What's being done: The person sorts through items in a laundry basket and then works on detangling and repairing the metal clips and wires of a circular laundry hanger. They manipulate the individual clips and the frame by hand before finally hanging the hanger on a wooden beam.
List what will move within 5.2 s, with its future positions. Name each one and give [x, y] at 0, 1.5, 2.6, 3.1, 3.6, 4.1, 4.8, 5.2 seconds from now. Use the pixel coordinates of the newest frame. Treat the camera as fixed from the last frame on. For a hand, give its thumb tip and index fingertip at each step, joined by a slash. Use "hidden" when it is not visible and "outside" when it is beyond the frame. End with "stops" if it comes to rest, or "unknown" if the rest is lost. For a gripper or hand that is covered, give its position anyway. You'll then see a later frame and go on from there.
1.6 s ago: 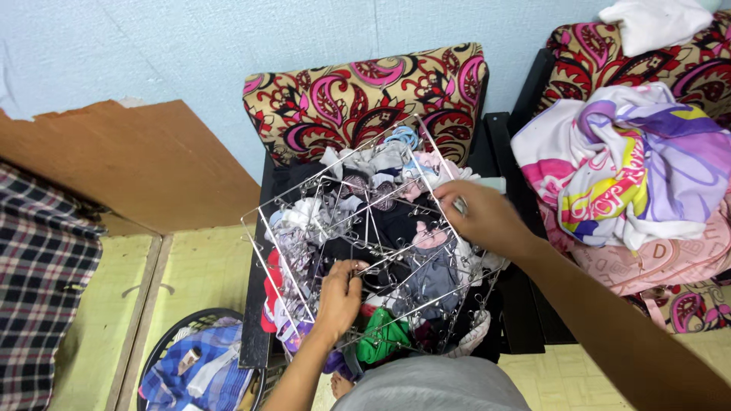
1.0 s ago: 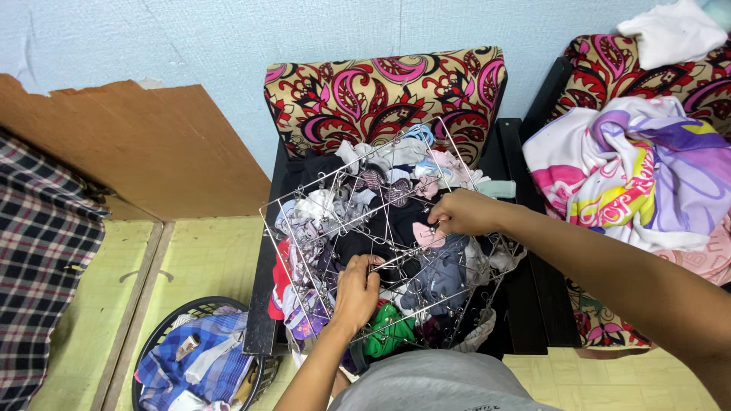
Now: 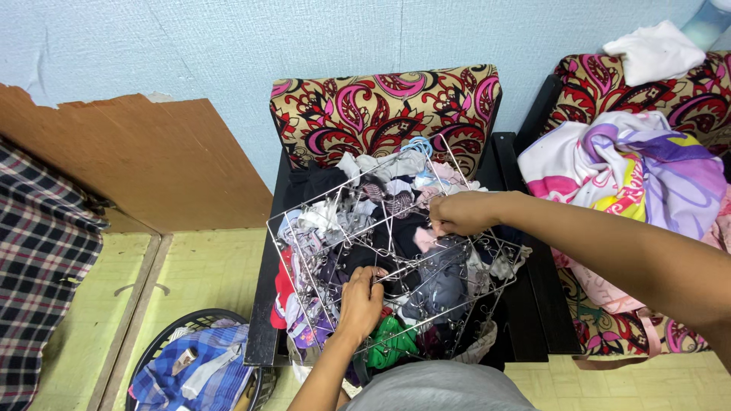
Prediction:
metal wire clip hanger: [388, 253] [379, 260] [370, 254] [373, 252] [374, 248] [381, 246] [369, 246] [373, 246]
left hand: [375, 284]/[380, 273] [381, 274]/[372, 269] [375, 276]/[373, 275] [371, 275]/[370, 275] [370, 277]/[369, 278] [366, 273]/[366, 275] [344, 271]/[346, 269] [344, 273]/[346, 271]
right hand: [443, 233]/[442, 231] [435, 230]/[432, 235] [460, 223]/[453, 215] [476, 220]/[475, 231] [474, 247]/[476, 224] [470, 238]/[461, 233] [461, 230]/[448, 229] [457, 222]/[447, 224]

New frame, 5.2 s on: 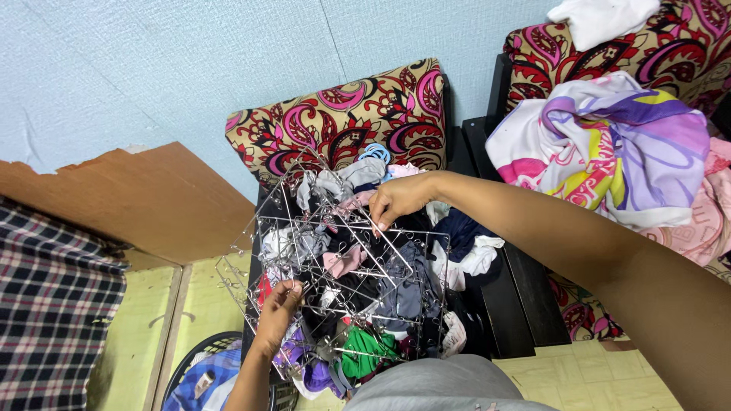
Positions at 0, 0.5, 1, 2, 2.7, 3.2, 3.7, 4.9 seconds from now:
metal wire clip hanger: [314, 263] [318, 253] [322, 247] [326, 254] [325, 257] [330, 258] [323, 257] [331, 256]
left hand: [298, 289]/[303, 287] [304, 282]/[309, 280] [312, 279]/[316, 279] [317, 273]/[302, 270] [385, 226]/[387, 220] [395, 225]/[392, 223] [387, 225]/[388, 221] [350, 262]/[352, 260]
right hand: [383, 234]/[376, 236] [389, 215]/[384, 225] [403, 212]/[393, 224] [401, 218]/[396, 220] [406, 223]/[399, 220] [413, 223]/[404, 220] [408, 213]/[408, 207] [408, 214]/[405, 223]

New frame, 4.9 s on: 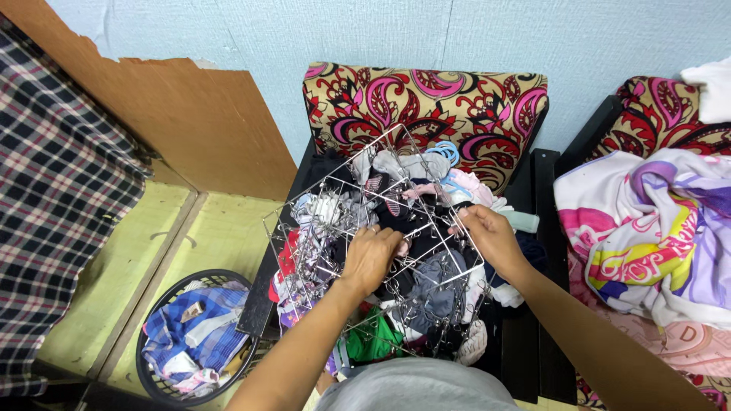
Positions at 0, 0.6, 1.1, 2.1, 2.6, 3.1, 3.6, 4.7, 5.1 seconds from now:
metal wire clip hanger: [375, 234] [375, 235] [377, 231] [385, 237] [391, 238] [390, 240] [385, 241] [388, 242] [395, 233]
left hand: [394, 246]/[396, 245] [397, 252]/[395, 252] [421, 212]/[417, 200] [439, 224]/[441, 225] [435, 220]/[442, 221] [440, 220]/[442, 224] [435, 220]/[435, 222] [369, 252]/[361, 236] [350, 224]/[354, 221]
right hand: [464, 215]/[457, 223] [433, 215]/[428, 211] [440, 208]/[436, 209] [456, 216]/[453, 215] [466, 217]/[466, 217] [468, 219]/[471, 218] [458, 221]/[448, 214] [451, 208]/[445, 200] [454, 204]/[447, 195]

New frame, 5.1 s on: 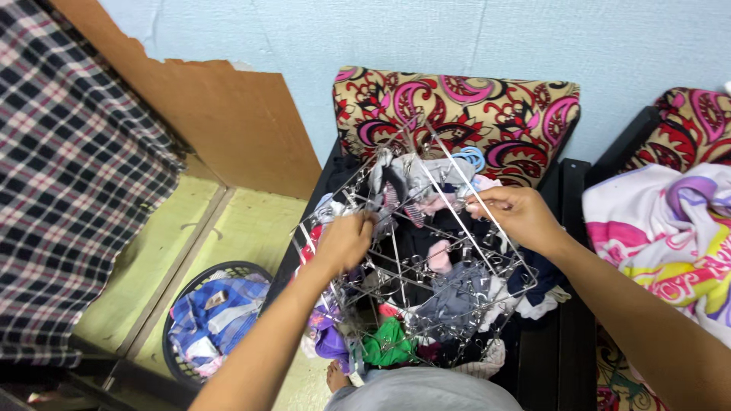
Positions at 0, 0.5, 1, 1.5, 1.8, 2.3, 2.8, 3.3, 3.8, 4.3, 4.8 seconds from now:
metal wire clip hanger: [413, 234] [412, 230] [417, 236] [409, 233] [412, 245] [419, 254] [411, 237] [409, 235] [402, 243] [393, 241] [408, 245]
left hand: [369, 223]/[373, 219] [372, 216]/[376, 221] [298, 212]/[288, 202] [295, 244]/[300, 239] [341, 220]/[329, 179] [359, 215]/[351, 216] [303, 207]/[285, 182] [330, 333]/[346, 320] [328, 328]/[334, 319] [330, 344]/[337, 334] [346, 327]/[351, 314]
right hand: [475, 209]/[468, 200] [476, 211]/[461, 214] [479, 204]/[463, 218] [482, 205]/[466, 215] [480, 216]/[467, 229] [477, 224]/[465, 238] [494, 213]/[475, 222] [497, 217]/[478, 228] [485, 221]/[470, 227] [468, 226]/[454, 234] [484, 226]/[468, 235]

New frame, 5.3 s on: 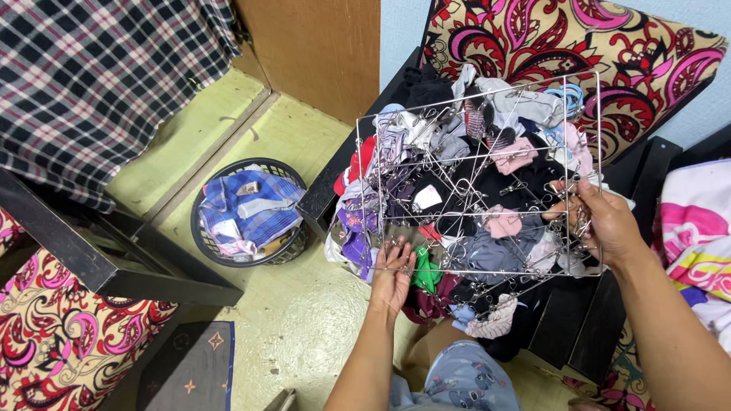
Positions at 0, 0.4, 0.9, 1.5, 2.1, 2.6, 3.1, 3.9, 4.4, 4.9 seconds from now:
metal wire clip hanger: [480, 183] [480, 184] [480, 184] [485, 186] [483, 191] [540, 145] [524, 133] [487, 160] [481, 163] [484, 157]
left hand: [401, 258]/[389, 242] [365, 253]/[365, 245] [389, 240]/[389, 235] [392, 250]/[393, 242] [379, 251]/[374, 245] [411, 165]/[405, 154] [387, 175]/[385, 170] [362, 232]/[364, 232] [363, 237]/[359, 222] [355, 236]/[362, 232]
right hand: [581, 179]/[554, 187] [579, 186]/[551, 191] [579, 182]/[551, 187] [587, 186]/[559, 192] [596, 189]/[565, 194] [680, 169]/[637, 170] [644, 158]/[609, 162] [606, 164]/[572, 169] [595, 165]/[562, 170] [595, 172]/[562, 177]

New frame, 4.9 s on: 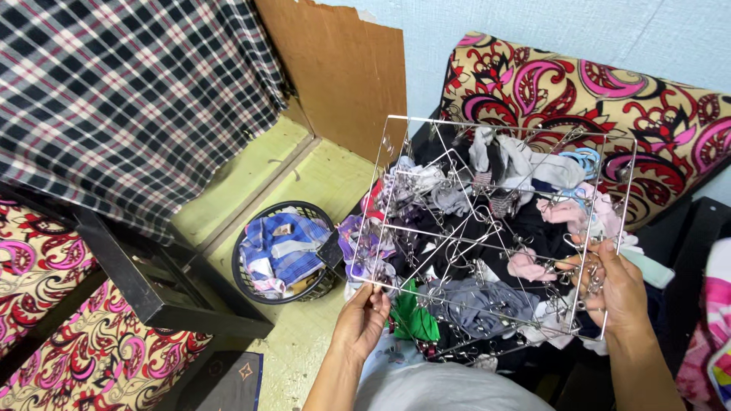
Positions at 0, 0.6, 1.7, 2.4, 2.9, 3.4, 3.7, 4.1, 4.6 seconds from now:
left hand: [367, 283]/[374, 280] [416, 317]/[415, 305] [398, 303]/[402, 299] [408, 310]/[415, 305] [410, 299]/[417, 300] [408, 306]/[414, 302] [415, 308]/[407, 302] [429, 308]/[421, 295] [432, 313]/[439, 287]
right hand: [610, 240]/[577, 241] [606, 245]/[574, 245] [596, 237]/[565, 237] [591, 232]/[562, 233] [587, 234]/[556, 234] stops

